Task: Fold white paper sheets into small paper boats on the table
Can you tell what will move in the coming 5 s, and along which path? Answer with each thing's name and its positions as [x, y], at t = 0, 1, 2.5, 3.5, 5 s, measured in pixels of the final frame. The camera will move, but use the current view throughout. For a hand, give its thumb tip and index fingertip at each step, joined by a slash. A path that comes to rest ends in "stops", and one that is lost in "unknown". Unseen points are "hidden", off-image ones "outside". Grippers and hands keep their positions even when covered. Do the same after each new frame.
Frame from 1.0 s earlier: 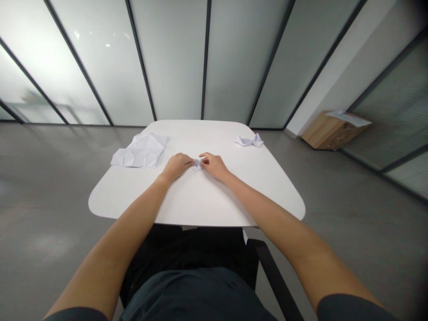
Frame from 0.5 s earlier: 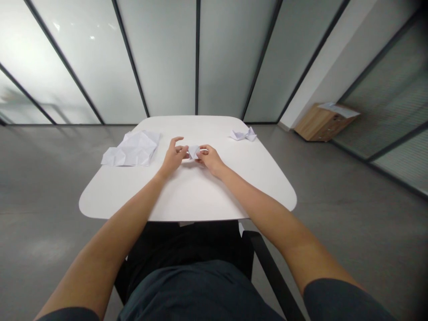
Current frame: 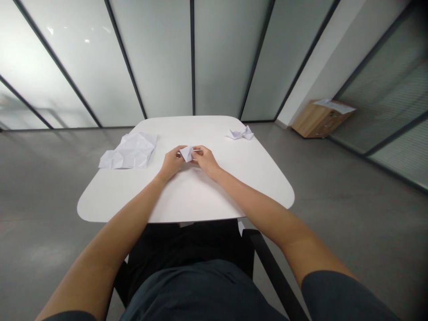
left hand: [185, 157]/[189, 149] [189, 158]/[191, 145] [189, 157]/[190, 153] [185, 150]/[185, 141] [187, 150]/[189, 147]
right hand: [189, 152]/[192, 150] [191, 158]/[195, 149] [196, 149]/[195, 144] [197, 147]/[199, 147] [200, 143]/[197, 147]

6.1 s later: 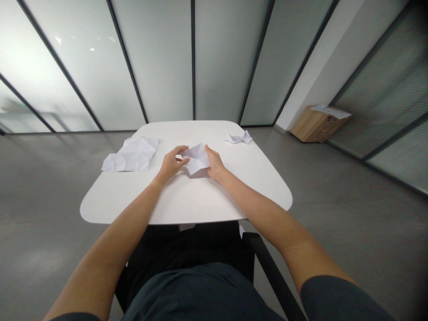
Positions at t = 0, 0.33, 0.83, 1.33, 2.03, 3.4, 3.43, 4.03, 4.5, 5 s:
white folded paper sheet: [196, 159] [196, 160] [195, 160] [195, 159] [192, 157] [186, 154] [186, 154] [190, 157] [199, 151] [200, 152]
left hand: [189, 159]/[189, 150] [189, 159]/[190, 150] [186, 158]/[188, 151] [185, 159]/[186, 158] [187, 156]/[182, 148] [183, 159]/[180, 148] [183, 159]/[180, 148] [185, 154]/[187, 149] [192, 158]/[194, 153] [195, 155]/[194, 158]
right hand: [203, 143]/[200, 150] [203, 145]/[199, 151] [198, 145]/[197, 150] [199, 150]/[197, 149] [199, 145]/[195, 155] [196, 154]/[193, 157] [196, 154]/[193, 157] [193, 156]/[193, 153] [194, 152]/[194, 152] [191, 154]/[190, 155]

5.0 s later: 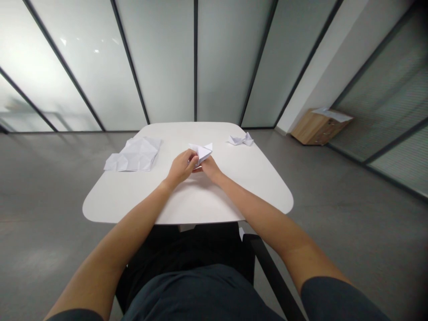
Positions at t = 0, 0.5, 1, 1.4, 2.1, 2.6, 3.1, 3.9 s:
white folded paper sheet: [202, 153] [200, 154] [200, 159] [202, 152] [192, 159] [194, 157] stops
left hand: [197, 156]/[196, 159] [201, 157]/[194, 158] [203, 159]/[197, 155] [204, 159]/[197, 160] [190, 148]/[190, 155] [192, 150]/[189, 153] [195, 149]/[189, 150] [184, 147]/[181, 144]
right hand: [193, 155]/[192, 156] [195, 153]/[193, 154] [197, 145]/[193, 154] [202, 143]/[191, 151] [194, 149]/[193, 157] [195, 149]/[196, 154] [194, 147]/[192, 156] [206, 144]/[207, 150]

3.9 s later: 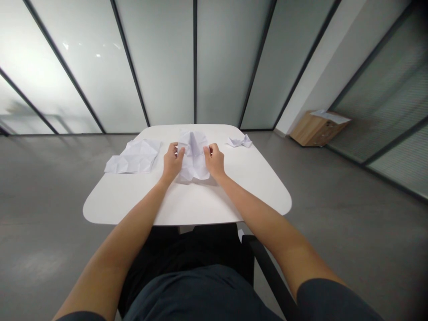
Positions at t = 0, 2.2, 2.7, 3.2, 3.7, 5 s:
white folded paper sheet: [193, 157] hidden hidden [135, 158] stops
small white paper boat: [235, 143] [235, 143] [235, 143] [235, 143] [236, 143] [195, 165]
right hand: [205, 147]/[206, 152] [221, 154]/[218, 153] [221, 155]/[218, 153] [221, 155]/[218, 153] [234, 153]/[235, 145] [202, 158]/[199, 153]

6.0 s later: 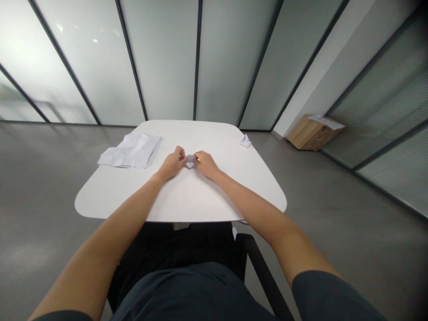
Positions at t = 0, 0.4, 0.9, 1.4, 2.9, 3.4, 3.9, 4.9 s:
small white paper boat: [191, 160] [191, 154] [193, 152] [186, 153] [191, 156] [192, 152] [195, 155] [187, 154]
left hand: [187, 161]/[185, 155] [187, 154]/[186, 149] [190, 155]/[189, 146] [182, 159]/[186, 147] [191, 155]/[191, 147] [187, 151]/[189, 147] [191, 157]/[192, 152] [183, 152]/[184, 153]
right hand: [194, 160]/[192, 162] [195, 155]/[195, 149] [195, 153]/[198, 149] [187, 156]/[191, 150] [194, 153]/[190, 150] [196, 156]/[194, 150] [198, 153]/[198, 148] [193, 159]/[195, 146]

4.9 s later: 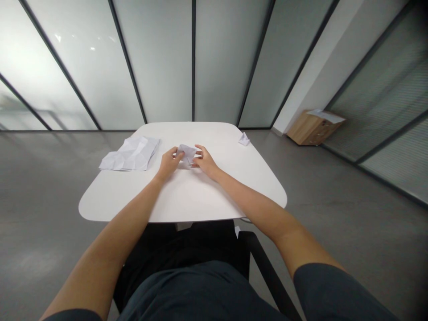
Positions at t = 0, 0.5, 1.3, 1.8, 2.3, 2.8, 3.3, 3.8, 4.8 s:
small white paper boat: [187, 155] [188, 156] [184, 151] [182, 152] [195, 152] [191, 153] [192, 153] [188, 155] [196, 151]
left hand: [183, 154]/[183, 154] [185, 153]/[183, 146] [186, 153]/[182, 146] [181, 156]/[180, 146] [189, 156]/[191, 154] [190, 160]/[187, 152] [187, 160]/[189, 155] [184, 155]/[185, 151] [185, 158]/[192, 150]
right hand: [193, 160]/[194, 147] [193, 158]/[193, 150] [189, 155]/[190, 153] [190, 156]/[190, 150] [202, 145]/[194, 150] [202, 146]/[195, 149] [203, 145]/[197, 148] [190, 154]/[188, 156] [203, 149]/[199, 148]

